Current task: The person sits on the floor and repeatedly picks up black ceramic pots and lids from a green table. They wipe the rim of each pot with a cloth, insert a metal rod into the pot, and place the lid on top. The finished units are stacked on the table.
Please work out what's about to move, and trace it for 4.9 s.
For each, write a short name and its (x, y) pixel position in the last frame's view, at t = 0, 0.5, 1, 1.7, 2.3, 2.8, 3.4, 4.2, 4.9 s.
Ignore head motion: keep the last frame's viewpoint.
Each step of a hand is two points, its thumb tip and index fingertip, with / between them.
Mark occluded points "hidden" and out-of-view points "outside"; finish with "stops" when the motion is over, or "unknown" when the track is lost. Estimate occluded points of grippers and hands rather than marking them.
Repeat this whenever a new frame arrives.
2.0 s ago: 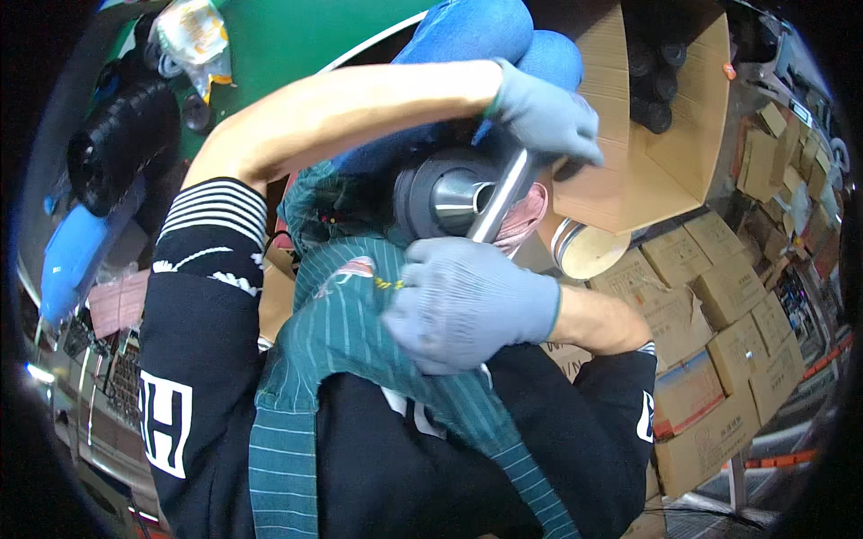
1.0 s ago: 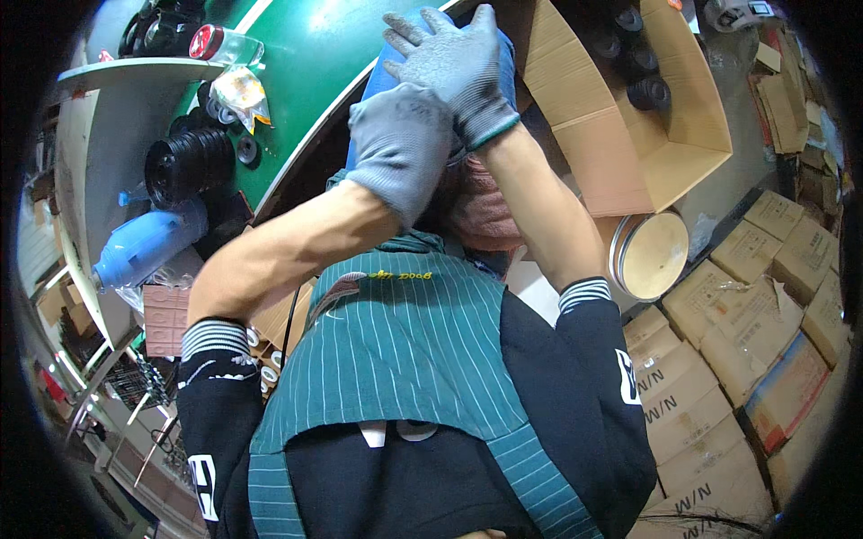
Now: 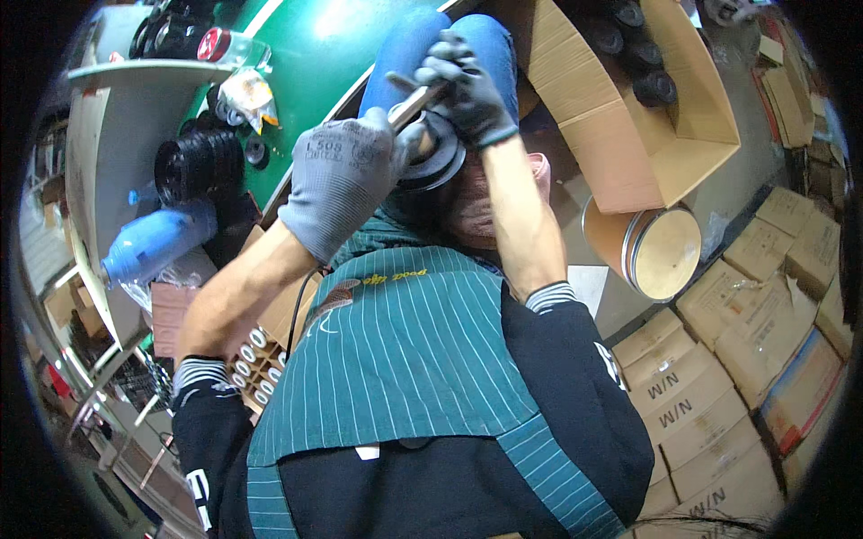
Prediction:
metal T-handle wrench: (417, 110) (426, 129) (434, 130) (387, 47) (314, 43) (306, 43) stops
glossy black jug: (421, 199) (421, 199) (421, 199) (421, 199) (433, 233) (382, 33) outside stops
round black lid: (434, 159) (420, 161) (422, 164) (429, 132) (420, 198) outside hidden hidden hidden
glossy black jug: hidden hidden hidden hidden hidden outside outside outside (345, 31)
left hand: (412, 135)/(371, 145) (391, 119)/(384, 122) (399, 115)/(400, 112) (349, 66)/(348, 76) (312, 60)/(296, 59) (343, 79)/(295, 53) outside outside (271, 97)/(251, 58)
right hand: (458, 42)/(454, 41) (525, 84)/(530, 125) (547, 104)/(545, 151) (435, 173)/(481, 101) (426, 271)/(438, 188) (464, 40)/(445, 39) (448, 65)/(445, 39) (453, 136)/(458, 109) (410, 71)/(423, 35)

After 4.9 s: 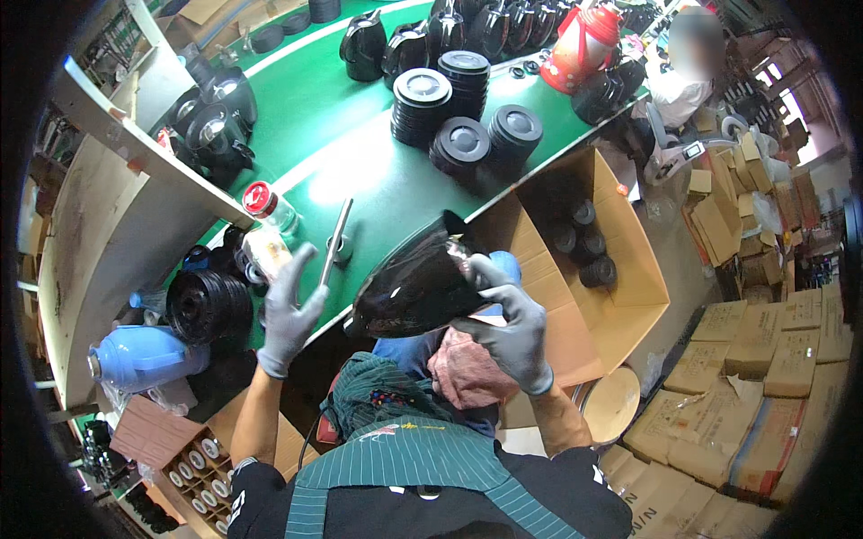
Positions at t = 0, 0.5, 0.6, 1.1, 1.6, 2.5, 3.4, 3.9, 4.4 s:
glossy black jug: (415, 280) (375, 293) (368, 290) (372, 296) (380, 319) (418, 311) (419, 326) (427, 321) (449, 364)
round black lid: (464, 140) (464, 140) (464, 140) (428, 251) (449, 319) (490, 304) (492, 323) (515, 319) (465, 331)
left hand: (319, 293)/(308, 248) (348, 297)/(361, 284) (351, 297)/(367, 288) (339, 286)/(371, 286) (329, 296)/(353, 298) (361, 297)/(371, 273) (374, 309)/(382, 278) (384, 307)/(389, 279) (358, 257)/(341, 225)
right hand: (455, 321)/(471, 299) (452, 232)/(449, 193) (446, 176)/(464, 123) (428, 313)/(426, 210) (439, 383)/(443, 285) (483, 294)/(460, 264) (502, 309)/(481, 276) (507, 335)/(516, 278) (464, 359)/(472, 299)

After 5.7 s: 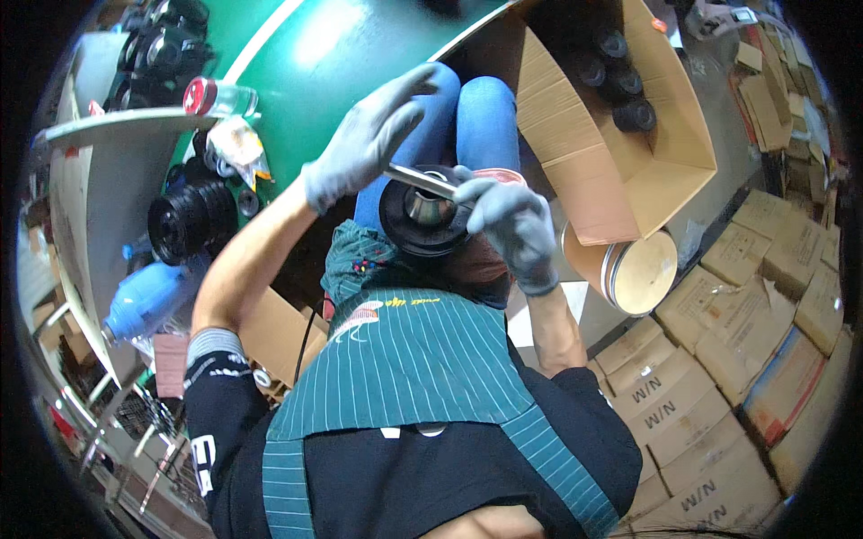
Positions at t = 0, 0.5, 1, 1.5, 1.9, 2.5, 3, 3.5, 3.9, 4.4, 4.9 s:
metal T-handle wrench: (427, 193) (425, 174) (433, 159) (317, 72) (304, 85) stops
glossy black jug: (421, 256) (421, 256) (421, 256) (428, 242) (449, 141) outside outside stops
round black lid: (423, 216) (417, 206) (416, 184) (442, 199) (533, 103) hidden hidden hidden hidden hidden hidden
glossy black jug: (175, 9) (175, 9) (175, 9) (175, 9) (175, 9) (175, 9) outside outside (308, 85) (356, 119) (349, 143)
left hand: (420, 109)/(430, 68) (501, 115)/(517, 115) (525, 131)/(535, 135) (320, 85)/(303, 72) (334, 175)/(309, 138) outside outside (213, 1)/outside (247, 118)/(249, 85) (304, 150)/(293, 118) (312, 176)/(320, 155)
right hand: (517, 219)/(482, 216) (441, 307)/(464, 293) (384, 286)/(387, 263) (434, 256)/(464, 175) (515, 161)/(525, 117) (455, 74)/(413, 90) (455, 82)/(417, 100) (400, 92)/(382, 73) (355, 113)/(319, 66) (412, 114)/(426, 100) outside

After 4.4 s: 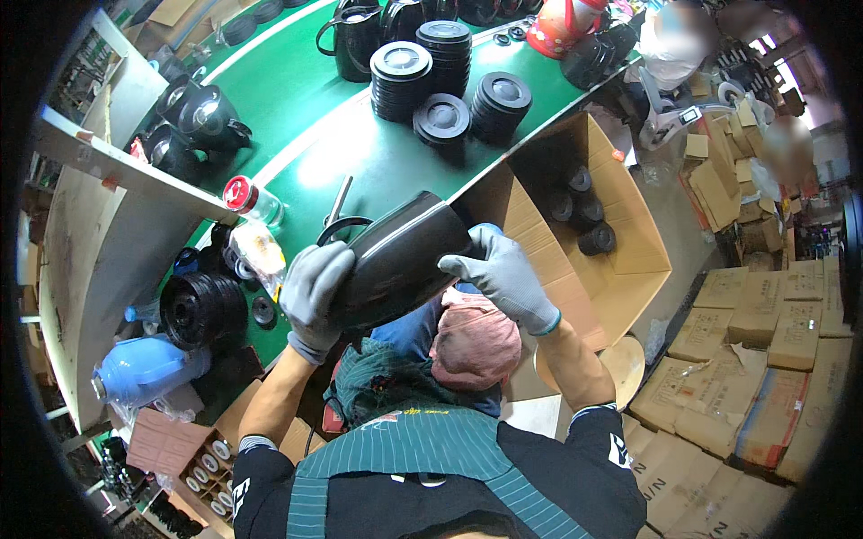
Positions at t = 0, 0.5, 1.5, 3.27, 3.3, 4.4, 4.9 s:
metal T-handle wrench: (338, 205) (338, 205) (338, 205) (338, 205) (338, 205) (377, 205) (489, 283)
glossy black jug: (394, 260) (354, 269) (386, 278) (399, 301) (392, 292) (443, 375) (443, 375)
round black lid: (442, 117) (442, 115) (450, 259) (483, 289) (476, 282) (465, 313) (487, 336)
left hand: (351, 280)/(349, 252) (322, 297)/(329, 278) (354, 286)/(373, 270) (359, 292)/(367, 261) (353, 285)/(357, 253) (372, 224)/(372, 197) (492, 358)/(502, 289)
right hand: (445, 263)/(452, 251) (420, 139)/(457, 103) (457, 315)/(456, 244) (478, 268)/(459, 246) (478, 281)/(464, 242) (518, 289)/(486, 250) (487, 248)/(459, 235)

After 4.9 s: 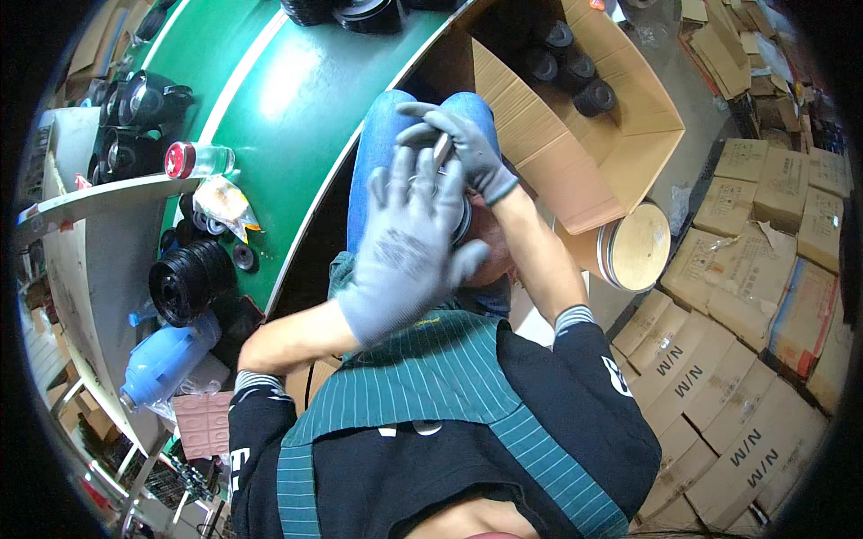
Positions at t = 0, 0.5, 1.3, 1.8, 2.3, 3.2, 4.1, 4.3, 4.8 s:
metal T-handle wrench: (441, 152) (393, 216) (405, 232) (402, 196) (400, 167) (388, 233) (277, 129) (272, 136) (214, 98)
glossy black jug: (416, 273) (416, 273) (416, 273) (416, 273) (416, 273) (416, 273) (415, 271) (409, 267) (309, 107)
round black lid: (458, 216) (398, 241) (393, 232) (430, 218) (426, 207) (400, 246) (425, 225) (421, 227) (391, 68)
left hand: (466, 241)/(453, 155) (375, 127)/(405, 107) (373, 70)/(382, 61) (415, 198)/(378, 198) (417, 203)/(374, 205) (398, 157)/(392, 186) (287, 139)/(268, 133) (286, 152)/(261, 141) (304, 164)/(260, 140)
right hand: (436, 116)/(402, 111) (461, 274)/(431, 263) (465, 94)/(370, 102) (414, 73)/(352, 89) (391, 101)/(369, 104) (484, 239)/(488, 274) (431, 281)/(435, 200) (430, 279)/(436, 201) (447, 98)/(401, 101)

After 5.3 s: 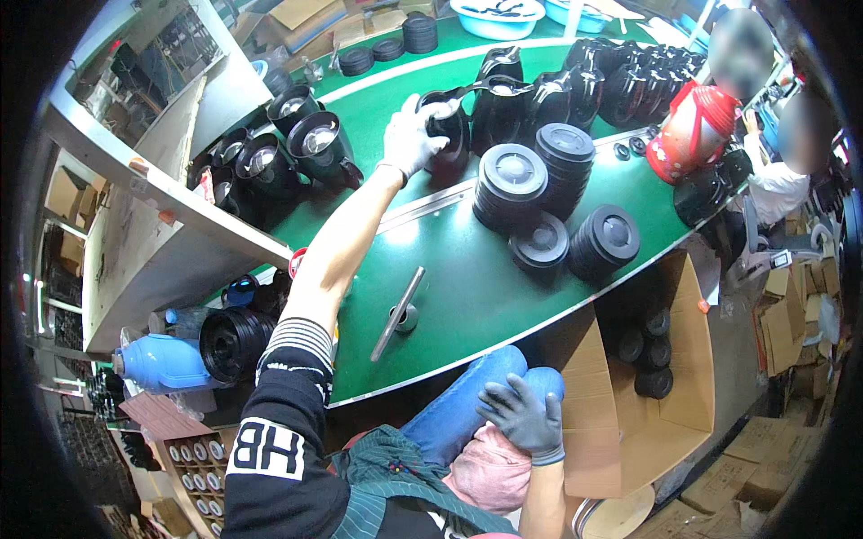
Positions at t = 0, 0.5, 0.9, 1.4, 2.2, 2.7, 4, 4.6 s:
glossy black jug: (322, 148) (326, 153) (409, 279) (444, 388) (406, 359) (414, 377) (436, 412) (403, 446)
round black lid: (614, 232) (614, 232) (614, 232) (614, 232) (610, 227) (479, 400) (514, 431) (446, 493)
left hand: (444, 143)/(435, 104) (323, 167)/(327, 157) (382, 312)/(391, 299) (373, 379)/(380, 353) (385, 382)/(396, 356) (400, 386)/(415, 359) (366, 373)/(401, 348) (407, 466)/(448, 423)
right hand: (554, 393)/(508, 375) (537, 389)/(497, 373) (424, 367)/(423, 320) (457, 463)/(472, 447) (591, 226)/(629, 202) (459, 438)/(487, 362) (531, 433)/(529, 373) (427, 526)/(429, 469)

